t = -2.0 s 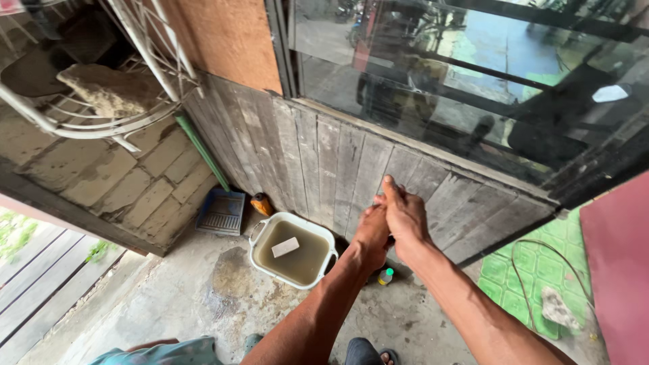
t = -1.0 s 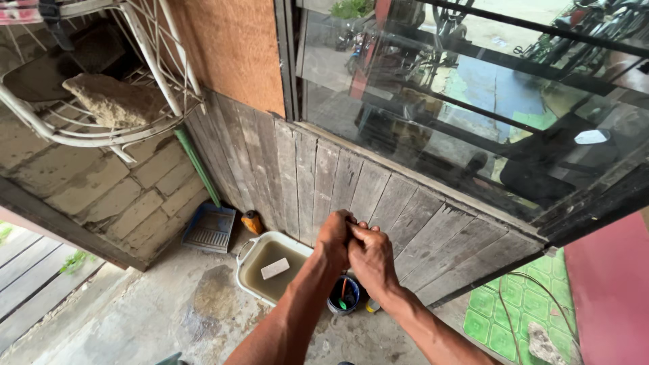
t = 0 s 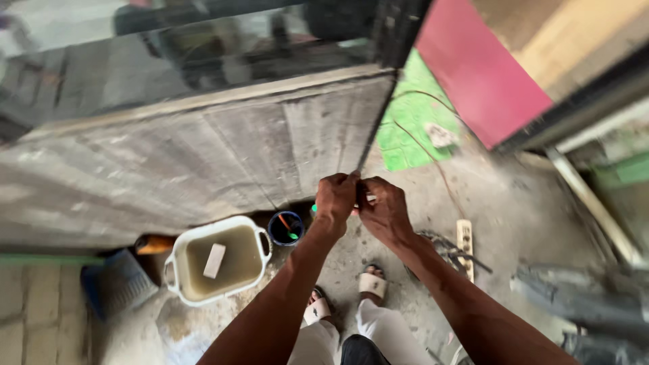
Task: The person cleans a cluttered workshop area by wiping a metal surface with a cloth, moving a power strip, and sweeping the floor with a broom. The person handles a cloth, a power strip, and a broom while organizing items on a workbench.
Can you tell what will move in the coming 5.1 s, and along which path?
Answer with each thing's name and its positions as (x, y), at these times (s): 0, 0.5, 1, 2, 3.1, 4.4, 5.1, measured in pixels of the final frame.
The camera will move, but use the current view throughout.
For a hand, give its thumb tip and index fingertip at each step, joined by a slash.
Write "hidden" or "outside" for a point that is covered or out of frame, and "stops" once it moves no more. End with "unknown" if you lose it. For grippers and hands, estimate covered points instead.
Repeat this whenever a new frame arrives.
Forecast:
dark metal machine with handle and white cord: (436, 253) (436, 253) (436, 253) (432, 239) (400, 135) (302, 12) outside
left hand: (356, 172)/(360, 187) (435, 185)/(434, 193) (420, 178)/(420, 184) (403, 175)/(402, 180) (387, 108)/(387, 115) outside outside
right hand: (358, 191)/(353, 186) (457, 219)/(455, 222) (469, 239)/(471, 230) (453, 251)/(451, 245) (402, 133)/(401, 132) (309, 12)/(311, 14) outside

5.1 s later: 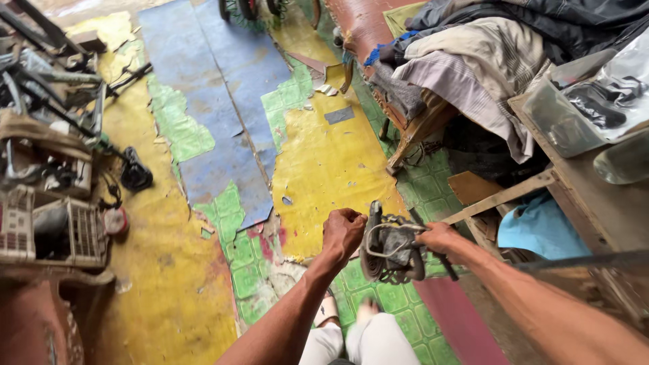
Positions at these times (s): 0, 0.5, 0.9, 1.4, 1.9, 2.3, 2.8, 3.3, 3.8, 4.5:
dark metal machine with handle and white cord: (391, 246) (408, 195) (411, 179) (417, 168) (420, 167) (423, 171) (400, 184) stops
left hand: (365, 215)/(360, 218) (370, 143)/(366, 148) (378, 124)/(375, 130) (377, 113)/(375, 119) (378, 112)/(377, 117) (379, 112)/(377, 118) (390, 96)/(385, 108) (401, 41)/(399, 56) (486, 103)/(477, 115) outside
right hand: (418, 239)/(419, 238) (431, 183)/(440, 174) (432, 164)/(441, 158) (436, 153)/(442, 157) (439, 154)/(444, 157) (449, 145)/(452, 152) (428, 111)/(405, 114) (395, 66)/(394, 56) (451, 100)/(463, 90) outside

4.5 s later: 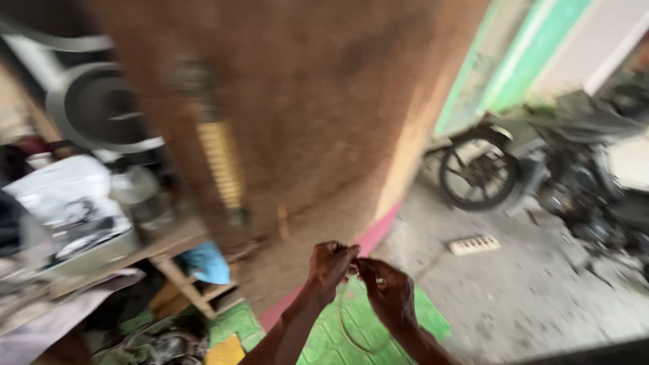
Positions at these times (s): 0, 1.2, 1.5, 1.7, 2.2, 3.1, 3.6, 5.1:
cream power strip: (474, 244) (474, 244) (474, 244) (474, 244) (474, 244) (474, 244) (474, 244) (491, 275)
left hand: (358, 249)/(353, 257) (523, 199)/(514, 205) (553, 190)/(545, 197) (570, 186)/(563, 193) (564, 187)/(561, 193) (514, 191)/(504, 196) (486, 199)/(477, 205) (495, 230)/(488, 235)
right hand: (362, 266)/(358, 260) (523, 218)/(526, 215) (552, 208)/(554, 206) (564, 207)/(567, 204) (559, 220)/(558, 220) (515, 234)/(516, 226) (486, 236)/(484, 223) (489, 248)/(494, 252)

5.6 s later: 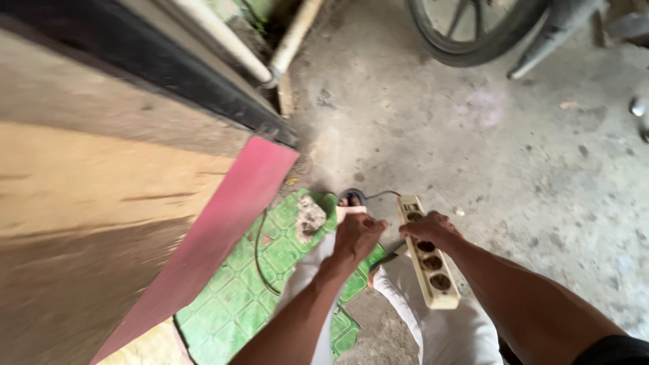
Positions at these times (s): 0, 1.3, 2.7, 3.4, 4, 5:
cream power strip: (427, 251) outside outside outside outside outside
wooden door with pink bottom panel: (107, 203) (107, 203) (107, 203) (107, 203) outside outside
left hand: (388, 223)/(377, 231) (153, 346)/(160, 357) outside outside outside outside
right hand: (402, 235)/(428, 226) outside outside outside outside outside

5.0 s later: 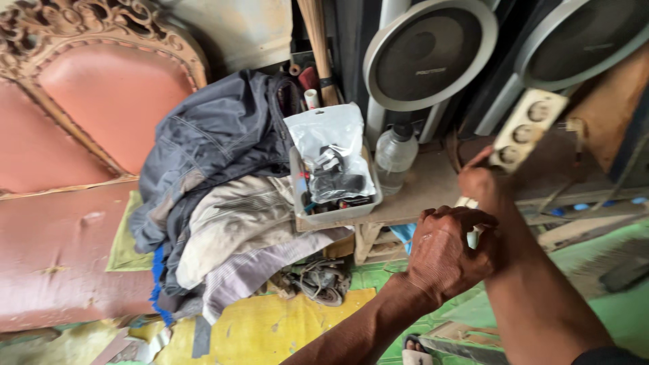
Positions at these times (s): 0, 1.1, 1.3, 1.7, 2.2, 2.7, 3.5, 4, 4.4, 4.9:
cream power strip: (507, 154) (472, 174) (476, 172) (468, 153) (465, 161) stops
wooden door with pink bottom panel: (593, 289) (582, 271) stops
left hand: (491, 238)/(494, 227) (451, 252)/(433, 235) (443, 250)/(426, 232) (423, 249)/(410, 233) (394, 233)/(389, 224) (413, 257)/(410, 245) (405, 265)/(423, 283) (485, 315)/(510, 352) outside outside
right hand: (507, 144)/(485, 148) (473, 201)/(466, 212) (474, 189)/(462, 203) (457, 169)/(453, 171) (468, 193)/(463, 198) (432, 298)/(429, 309) (435, 328)/(421, 304) outside/(496, 359) outside outside

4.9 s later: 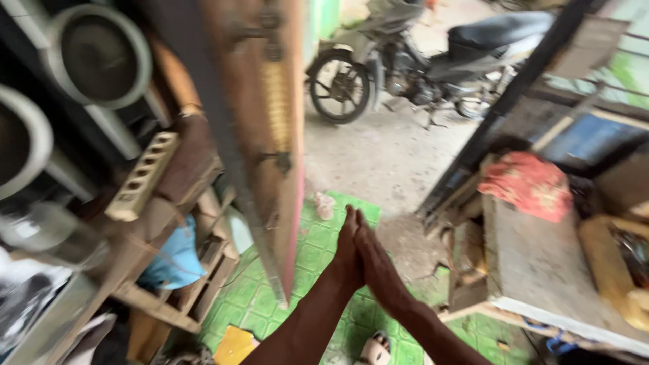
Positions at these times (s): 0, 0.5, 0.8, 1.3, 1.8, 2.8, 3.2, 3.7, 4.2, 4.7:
salmon-red cloth: (527, 186) (527, 186) (527, 186) (527, 186) (525, 179) (561, 151) (574, 154) (626, 185) (600, 232) (534, 234)
left hand: (346, 209)/(369, 216) (483, 165)/(493, 176) (526, 146)/(541, 177) (543, 121)/(545, 153) (545, 113)/(539, 141) (574, 76)/(578, 77) (591, 83)/(598, 88) outside (556, 165)/(550, 167) (509, 159)/(504, 151)
right hand: (361, 235)/(360, 215) (502, 171)/(489, 168) (536, 166)/(529, 166) (544, 160)/(551, 169) (552, 165)/(566, 162) (570, 82)/(562, 80) (580, 103)/(582, 97) outside outside (541, 174)/(573, 172)

